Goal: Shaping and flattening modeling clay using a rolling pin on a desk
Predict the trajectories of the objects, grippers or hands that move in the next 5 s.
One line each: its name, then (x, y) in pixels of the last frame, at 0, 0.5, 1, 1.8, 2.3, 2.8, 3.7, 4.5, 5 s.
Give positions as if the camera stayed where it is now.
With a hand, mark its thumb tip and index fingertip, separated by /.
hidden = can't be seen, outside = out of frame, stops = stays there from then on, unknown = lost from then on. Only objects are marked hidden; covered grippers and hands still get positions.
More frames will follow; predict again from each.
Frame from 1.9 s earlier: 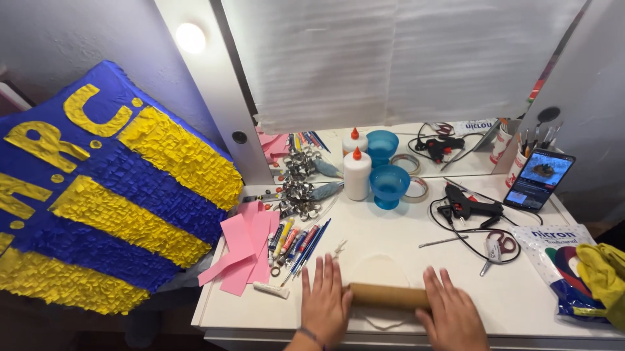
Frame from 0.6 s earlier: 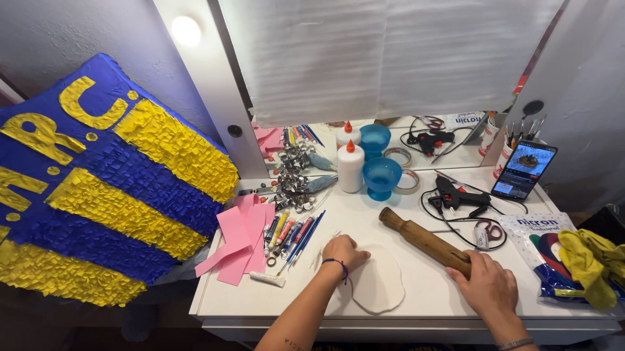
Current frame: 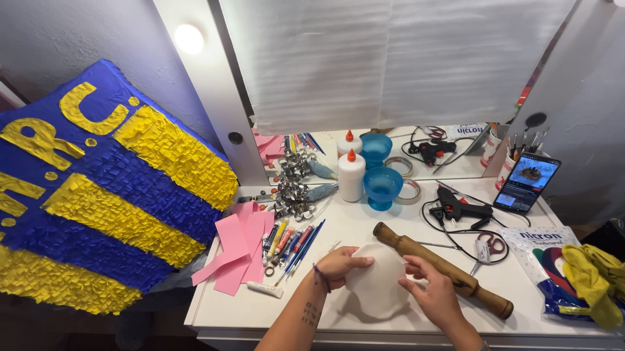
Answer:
flattened white clay sheet: (378, 281) (390, 296) (387, 305) (389, 305) (392, 304) (396, 305) (375, 282) stops
left hand: (373, 260)/(376, 262) (372, 274)/(387, 280) (376, 276)/(390, 285) (385, 278)/(395, 293) (384, 274)/(398, 286) (381, 273)/(392, 282) (366, 257)/(364, 254) (363, 253)/(364, 253) (361, 252)/(361, 253)
right hand: (400, 281)/(405, 259) (408, 272)/(411, 255) (412, 278)/(411, 268) (408, 276)/(410, 270) (436, 272)/(431, 274) (465, 267)/(469, 282) (382, 257)/(381, 257) (372, 256)/(373, 255) (369, 256)/(372, 254)

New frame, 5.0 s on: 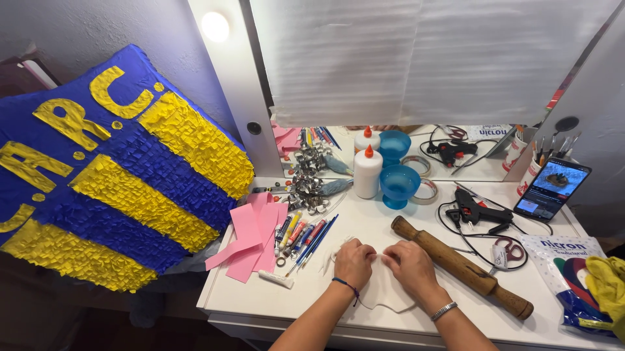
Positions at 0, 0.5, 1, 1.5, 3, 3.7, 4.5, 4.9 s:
left hand: (373, 253)/(374, 254) (371, 254)/(369, 260) (369, 255)/(370, 260) (372, 254)/(371, 259) (398, 267)/(393, 264) (399, 265)/(396, 267) (401, 272)/(402, 258) (394, 268)/(391, 264)
right hand: (382, 258)/(385, 256) (383, 257)/(384, 261) (379, 259)/(381, 261) (373, 257)/(378, 260) (397, 269)/(402, 270) (404, 273)/(409, 276) (410, 278)/(414, 280) (402, 270)/(404, 272)

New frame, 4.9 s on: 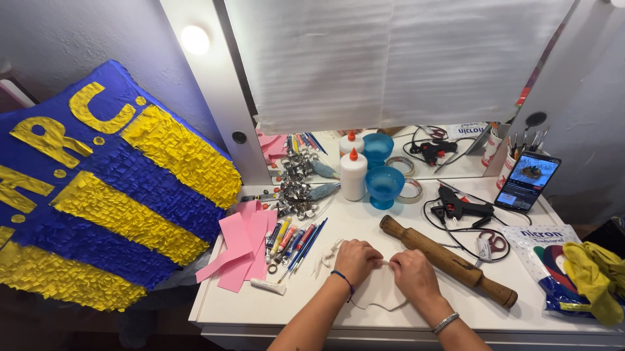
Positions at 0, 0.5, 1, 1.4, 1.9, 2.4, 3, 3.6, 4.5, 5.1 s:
left hand: (383, 262)/(381, 259) (384, 262)/(382, 259) (387, 262)/(384, 260) (387, 261)/(383, 260) (382, 261)/(386, 254) (386, 262)/(390, 257) (352, 262)/(346, 260) (351, 260)/(346, 266) (351, 256)/(350, 262) (354, 254)/(358, 259)
right hand: (391, 263)/(393, 265) (387, 262)/(390, 265) (390, 265)/(392, 264) (387, 265)/(389, 265) (397, 268)/(397, 264) (396, 274)/(400, 264) (366, 258)/(364, 248) (352, 259)/(349, 257) (352, 260)/(358, 258) (394, 265)/(393, 257)

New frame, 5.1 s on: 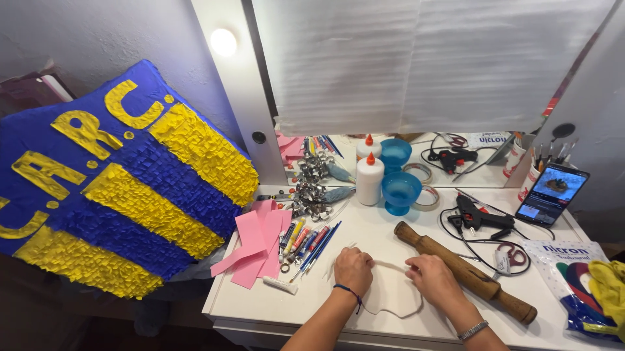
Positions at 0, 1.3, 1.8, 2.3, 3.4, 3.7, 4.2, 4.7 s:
left hand: (367, 259)/(371, 264) (380, 270)/(370, 260) (379, 259)/(380, 259) (384, 266)/(378, 259) (397, 266)/(395, 264) (404, 269)/(400, 264) (388, 257)/(388, 258) (393, 258)/(393, 257)
right hand: (407, 273)/(406, 264) (395, 259)/(390, 258) (386, 261)/(386, 257) (395, 263)/(395, 258) (411, 272)/(409, 260) (407, 273)/(415, 275) (401, 264)/(406, 267) (402, 265)/(408, 269)

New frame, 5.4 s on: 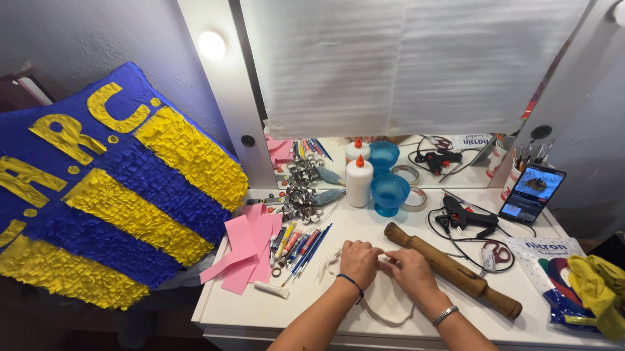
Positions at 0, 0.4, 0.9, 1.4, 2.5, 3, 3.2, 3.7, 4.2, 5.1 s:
flattened white clay sheet: (388, 293) (385, 292) (384, 291) (382, 292) (385, 291) (384, 291) (385, 292) (384, 292) (389, 291) (382, 282)
left hand: (382, 260)/(381, 259) (381, 265)/(378, 254) (367, 257)/(368, 264) (363, 263)/(360, 265) (362, 263)/(359, 269) (383, 262)/(380, 260) (383, 260)/(382, 261) (358, 244)/(363, 245) (367, 265)/(360, 268) (373, 263)/(369, 259)
right hand: (386, 264)/(386, 260) (383, 263)/(384, 257) (378, 259)/(383, 262) (370, 260)/(375, 261) (383, 261)/(385, 260) (390, 265)/(393, 262) (391, 263)/(394, 264) (386, 261)/(388, 263) (406, 273)/(406, 269) (385, 258)/(378, 249)

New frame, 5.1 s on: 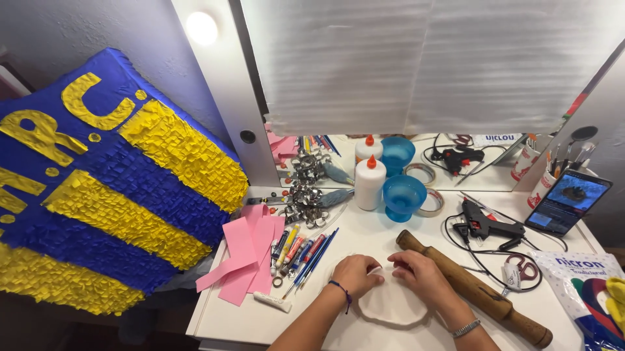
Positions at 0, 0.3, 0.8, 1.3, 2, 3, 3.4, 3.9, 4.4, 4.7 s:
left hand: (382, 278)/(378, 271) (384, 272)/(384, 271) (386, 278)/(380, 258) (386, 279)/(374, 256) (383, 281)/(377, 268) (380, 271)/(380, 274) (383, 274)/(381, 272) (388, 279)/(386, 271) (385, 272)/(389, 266) (390, 271)/(387, 274)
right hand: (395, 272)/(389, 261) (391, 273)/(391, 271) (391, 273)/(390, 269) (387, 274)/(391, 274) (384, 274)/(386, 271) (384, 274)/(390, 278) (393, 278)/(395, 274) (401, 278)/(398, 269) (394, 275)/(396, 274) (392, 274)/(397, 276)

